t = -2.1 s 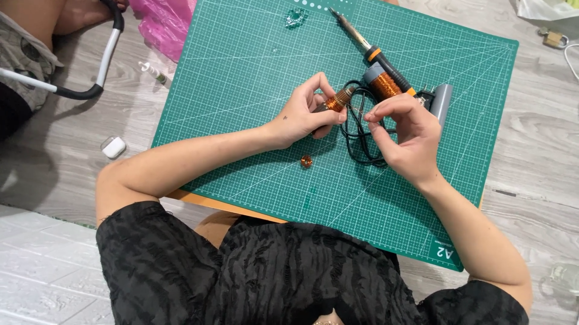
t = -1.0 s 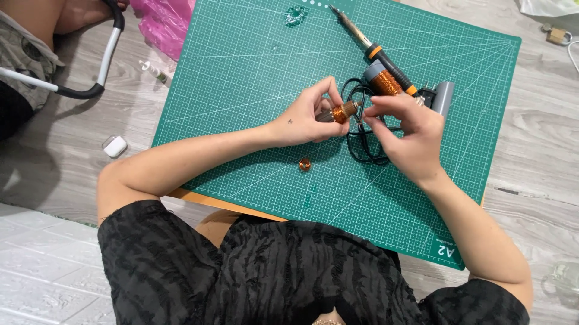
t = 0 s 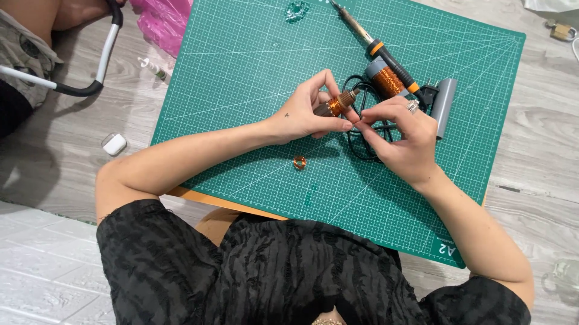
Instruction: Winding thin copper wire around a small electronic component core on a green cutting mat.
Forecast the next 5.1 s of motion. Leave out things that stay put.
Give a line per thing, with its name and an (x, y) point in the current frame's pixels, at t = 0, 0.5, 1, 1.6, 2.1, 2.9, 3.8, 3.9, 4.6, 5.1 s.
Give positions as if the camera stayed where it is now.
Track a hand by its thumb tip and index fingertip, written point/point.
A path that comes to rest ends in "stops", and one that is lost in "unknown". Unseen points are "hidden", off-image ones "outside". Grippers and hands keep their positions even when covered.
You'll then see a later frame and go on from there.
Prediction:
right hand: (362, 117)/(362, 111) (357, 121)/(352, 119) (362, 116)/(359, 114) (370, 113)/(368, 114) (382, 114)/(376, 119) (375, 110)/(373, 110) (371, 125)/(369, 117) (373, 124)/(371, 117) (373, 128)/(372, 123) (373, 133)/(372, 127)

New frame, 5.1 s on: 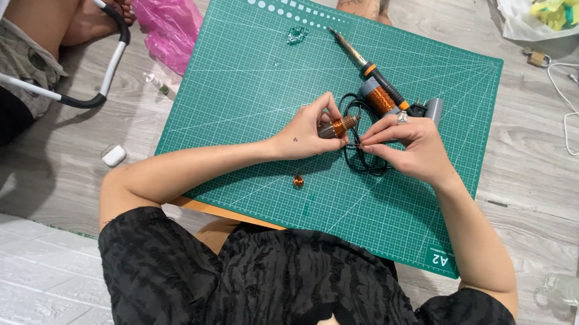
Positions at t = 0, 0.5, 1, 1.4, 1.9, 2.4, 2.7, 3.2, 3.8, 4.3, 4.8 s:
left hand: (343, 140)/(340, 117) (344, 143)/(341, 120) (342, 135)/(337, 111) (345, 142)/(347, 100) (343, 144)/(352, 102) (342, 143)/(351, 108) (341, 140)/(349, 105) (341, 140)/(348, 106) (341, 140)/(348, 106) stops
right hand: (367, 149)/(366, 143) (369, 147)/(367, 132) (368, 138)/(373, 127) (354, 139)/(363, 139) (353, 140)/(361, 136) (359, 136)/(376, 137) (365, 135)/(379, 134) (361, 129)/(359, 136) (363, 147)/(362, 151) (378, 133)/(377, 137) (382, 132)/(384, 131)

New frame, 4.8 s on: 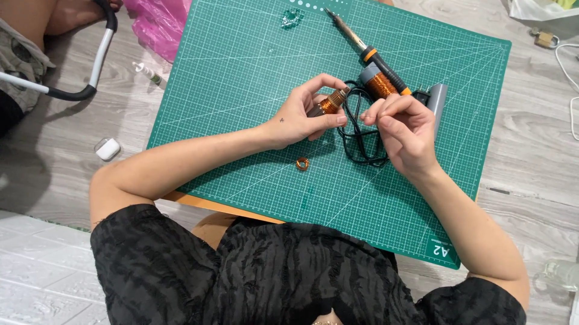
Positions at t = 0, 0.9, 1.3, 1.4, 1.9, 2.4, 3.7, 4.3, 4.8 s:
small copper wire ring coil: (302, 163) (302, 164) (298, 164) (299, 165) (300, 165) (298, 165) (292, 161) (288, 154) (289, 154)
right hand: (382, 119)/(384, 118) (383, 113)/(370, 118) (362, 140)/(372, 144) (362, 146)/(371, 152) (375, 120)/(385, 131) (370, 115)/(380, 120) (371, 117)/(370, 120) (365, 125)/(364, 127) (358, 132)/(358, 136)

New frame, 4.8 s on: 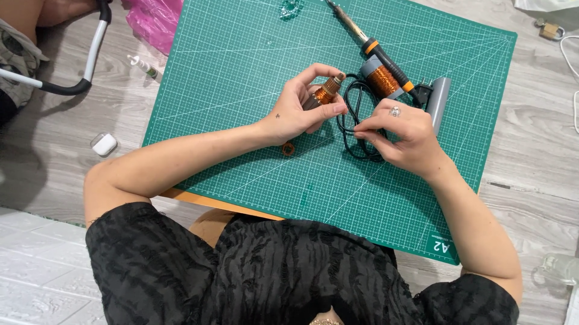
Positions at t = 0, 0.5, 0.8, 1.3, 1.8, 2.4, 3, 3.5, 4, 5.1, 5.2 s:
brown cylindrical core with copper winding: (323, 95) (326, 98) (328, 103) (331, 107) (331, 107) (331, 106) (331, 106) (326, 99) (326, 101) (331, 105) (331, 106)
left hand: (341, 105)/(341, 74) (345, 112)/(348, 78) (346, 119)/(351, 83) (346, 124)/(354, 89) (347, 125)/(354, 90) (347, 122)/(353, 89) (346, 122)/(352, 89) (344, 119)/(349, 81) (344, 122)/(348, 83) (333, 120)/(354, 91) (337, 122)/(356, 92)
right hand: (358, 127)/(358, 131) (360, 118)/(356, 115) (355, 115)/(351, 117) (353, 128)/(351, 136) (357, 128)/(355, 136) (361, 123)/(359, 134) (347, 140)/(357, 136) (356, 134)/(358, 121) (351, 135)/(351, 122) (357, 130)/(354, 129) (357, 130)/(353, 128)

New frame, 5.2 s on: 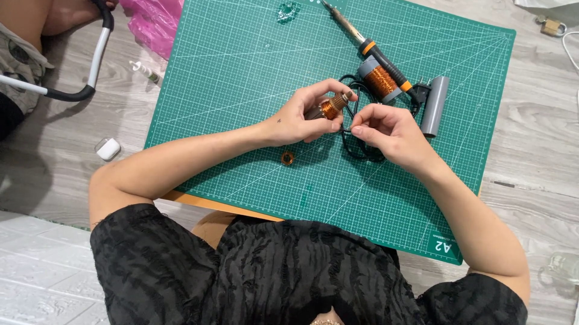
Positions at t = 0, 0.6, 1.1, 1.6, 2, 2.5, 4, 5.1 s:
brown cylindrical core with copper winding: (329, 108) (327, 107) (326, 109) (325, 107) (321, 100) (322, 96) (321, 94) (319, 90)
small copper wire ring coil: (287, 158) (290, 163) (291, 162) (296, 156) (296, 151) (296, 148) (293, 146) hidden
left hand: (336, 124)/(354, 94) (337, 127)/(350, 92) (336, 124)/(347, 90) (337, 122)/(346, 89) (336, 117)/(343, 82) (337, 113)/(342, 80) (336, 111)/(340, 78) (334, 98)/(337, 74)
right hand: (356, 131)/(352, 130) (357, 134)/(352, 130) (357, 142)/(353, 140) (350, 150)/(347, 150) (354, 142)/(350, 125) (353, 129)/(357, 129) (366, 115)/(380, 66) (413, 118)/(410, 132)

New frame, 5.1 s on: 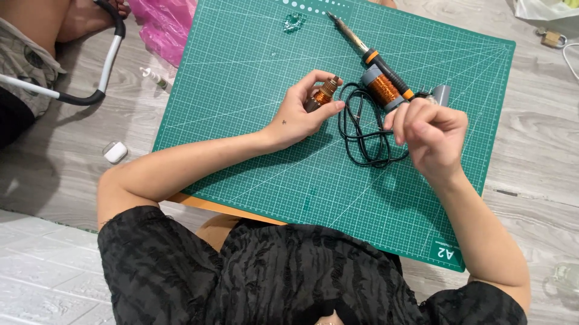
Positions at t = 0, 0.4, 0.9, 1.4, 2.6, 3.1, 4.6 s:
brown cylindrical core with copper winding: (322, 96) (323, 96) (323, 99) (318, 94) (329, 99) (332, 100) (336, 113)
small copper wire ring coil: hidden hidden hidden hidden (313, 143) (317, 141) (323, 148)
left hand: (337, 104)/(340, 81) (340, 109)/(341, 81) (339, 113)/(341, 85) (333, 96)/(337, 79) (340, 104)/(348, 84) (344, 107)/(352, 84) (345, 118)/(351, 101)
right hand: (414, 123)/(411, 136) (425, 125)/(417, 87) (376, 127)/(405, 81) (384, 115)/(391, 97) (375, 111)/(385, 125) (360, 118)/(364, 107) (370, 110)/(364, 107)

